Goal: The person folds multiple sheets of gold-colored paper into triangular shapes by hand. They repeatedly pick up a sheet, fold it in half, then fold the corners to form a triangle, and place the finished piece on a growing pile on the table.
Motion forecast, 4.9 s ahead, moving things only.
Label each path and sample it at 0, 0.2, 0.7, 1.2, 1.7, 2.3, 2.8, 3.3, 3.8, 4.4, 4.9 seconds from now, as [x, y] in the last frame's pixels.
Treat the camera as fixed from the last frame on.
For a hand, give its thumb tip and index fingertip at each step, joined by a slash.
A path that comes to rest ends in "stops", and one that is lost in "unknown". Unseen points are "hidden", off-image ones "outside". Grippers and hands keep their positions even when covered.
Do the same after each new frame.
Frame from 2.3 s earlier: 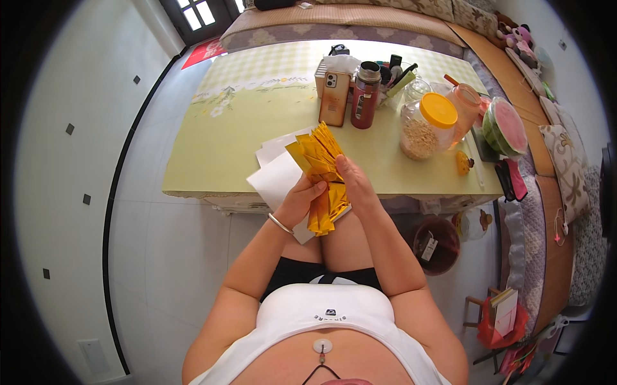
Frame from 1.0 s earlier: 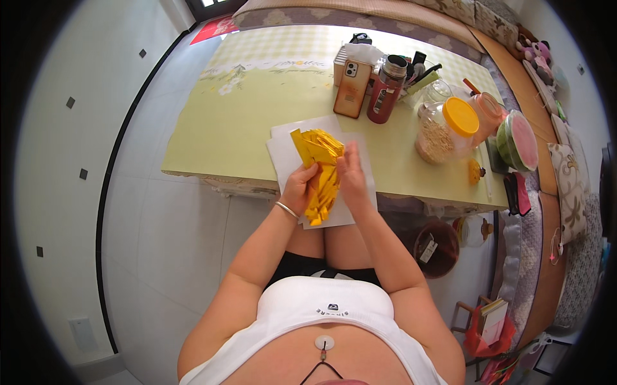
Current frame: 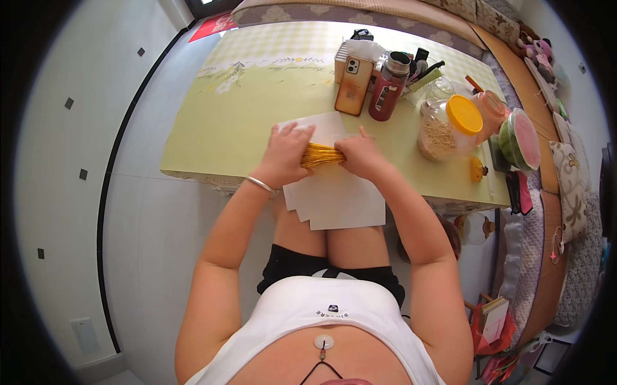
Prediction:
stack of gold foil paper: [321, 155] [310, 149] [311, 146] [317, 145] [318, 144] [328, 148] [328, 150] [332, 150] [339, 135] [360, 160] [376, 168]
left hand: [307, 168]/[311, 126] [301, 164]/[283, 118] [308, 162]/[292, 123] [271, 134]/[297, 124] [312, 159]/[299, 115] [317, 151]/[319, 133] [317, 153]/[312, 145] [324, 150]/[322, 143] [329, 139]/[327, 143] [346, 169]/[333, 171] [370, 162]/[370, 162]
right hand: [344, 161]/[340, 154] [342, 158]/[338, 153] [345, 153]/[341, 149] [342, 154]/[342, 144] [339, 157]/[340, 146] [340, 156]/[343, 146] [338, 158]/[343, 148] [339, 156]/[344, 147] [347, 137]/[349, 128] [366, 141]/[364, 139] [387, 141]/[381, 141]

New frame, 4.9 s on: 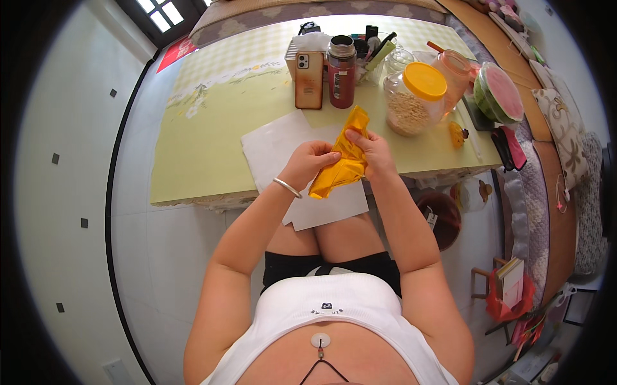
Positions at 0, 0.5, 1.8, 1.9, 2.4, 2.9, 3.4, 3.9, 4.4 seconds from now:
stack of gold foil paper: [345, 157] [372, 129] [367, 112] [369, 112] [371, 112] [372, 111] [368, 115] [363, 105] [364, 107]
left hand: [339, 152]/[341, 152] [362, 127]/[362, 130] [359, 105]/[344, 110] [360, 106]/[345, 104] [378, 123]/[370, 98] [377, 129]/[367, 103] [328, 147]/[326, 125] [331, 170]/[330, 148] [368, 163]/[360, 120]
right hand: [353, 128]/[348, 128] [391, 134]/[389, 132] [377, 157]/[384, 146] unknown

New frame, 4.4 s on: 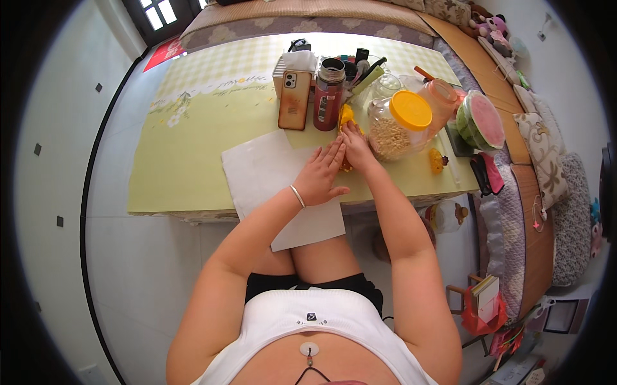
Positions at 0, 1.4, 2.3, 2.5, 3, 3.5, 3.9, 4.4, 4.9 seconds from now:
single gold foil sheet: hidden hidden [289, 184] [286, 184] [277, 190] [277, 191] [278, 192] [281, 193] [266, 185]
left hand: [347, 188]/[343, 144] [328, 195]/[324, 157] [261, 202]/[257, 204] [254, 200]/[250, 203] [250, 204]/[245, 210] [260, 201]/[267, 188] [276, 212]/[277, 192] [277, 210]/[280, 191] [266, 202]/[267, 184]
right hand: [339, 133]/[343, 124] [355, 172]/[349, 157] [325, 177]/[326, 179] [320, 178]/[322, 180] [309, 178]/[316, 180] [309, 179]/[317, 181] [313, 181]/[317, 184] [316, 186]/[321, 189] [301, 174]/[308, 176]

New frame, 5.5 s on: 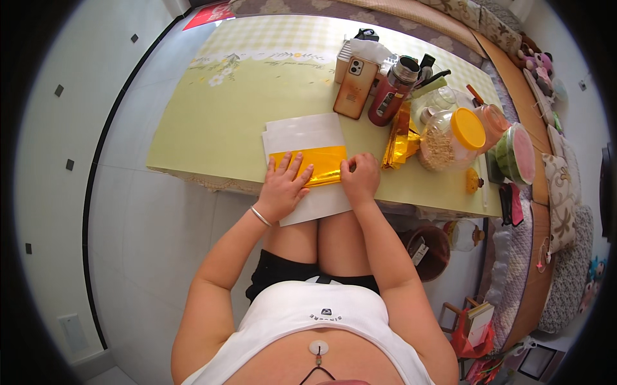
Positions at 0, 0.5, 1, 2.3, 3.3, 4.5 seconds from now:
single gold foil sheet: [309, 167] [309, 165] [309, 167] [319, 166] [315, 179] [315, 183]
left hand: [308, 190]/[311, 166] [308, 208]/[307, 168] [283, 170]/[276, 147] [282, 152]/[283, 152] [283, 173]/[270, 174] [296, 179]/[309, 175]
right hand: [345, 162]/[351, 167] [299, 205]/[311, 166] [339, 168]/[344, 149] [349, 160]/[348, 162] [347, 184]/[354, 188] [344, 191]/[350, 188]

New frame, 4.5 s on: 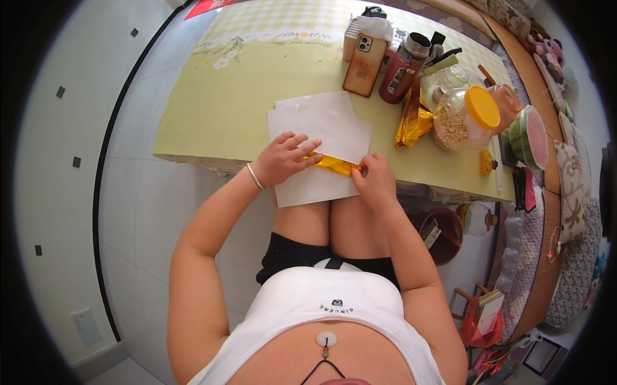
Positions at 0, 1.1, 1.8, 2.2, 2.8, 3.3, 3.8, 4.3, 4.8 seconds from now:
single gold foil sheet: [326, 163] [315, 160] [330, 156] [326, 142] [312, 138] [305, 141] stops
left hand: [306, 158]/[319, 155] [299, 179]/[289, 144] [308, 157]/[315, 156] [311, 182]/[315, 169] [292, 149]/[288, 151] [278, 153]/[274, 154] [325, 178]/[307, 141] [322, 176]/[304, 138] [319, 186]/[312, 146]
right hand: [356, 171]/[362, 167] [352, 178]/[346, 163] [372, 171]/[369, 145] [341, 168]/[342, 166] [336, 128]/[344, 128] [328, 127]/[337, 126] [327, 124]/[335, 124] [331, 124]/[337, 125] [315, 165]/[316, 133]

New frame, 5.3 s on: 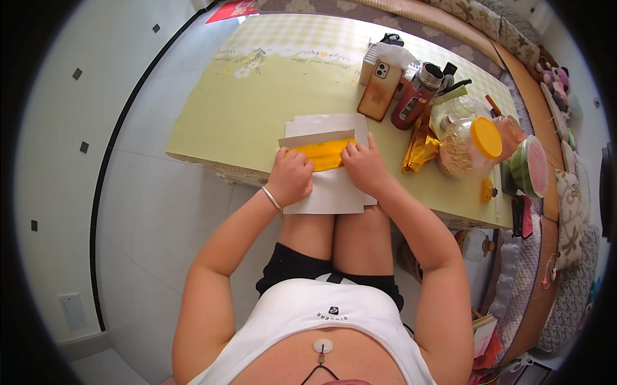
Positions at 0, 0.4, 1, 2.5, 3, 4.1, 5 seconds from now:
single gold foil sheet: [320, 152] [324, 152] [318, 150] [323, 163] [319, 166] [322, 157] [326, 154]
left hand: [305, 177]/[306, 169] [301, 152]/[306, 150] [326, 165]/[319, 168] [307, 184]/[309, 180] [296, 178]/[291, 177] [297, 165]/[291, 166] [311, 177]/[312, 167]
right hand: [351, 166]/[348, 151] [349, 172]/[349, 170] [343, 168]/[348, 157] [332, 190]/[327, 172] [322, 180]/[329, 180] [323, 168]/[330, 163] [329, 169]/[331, 147]

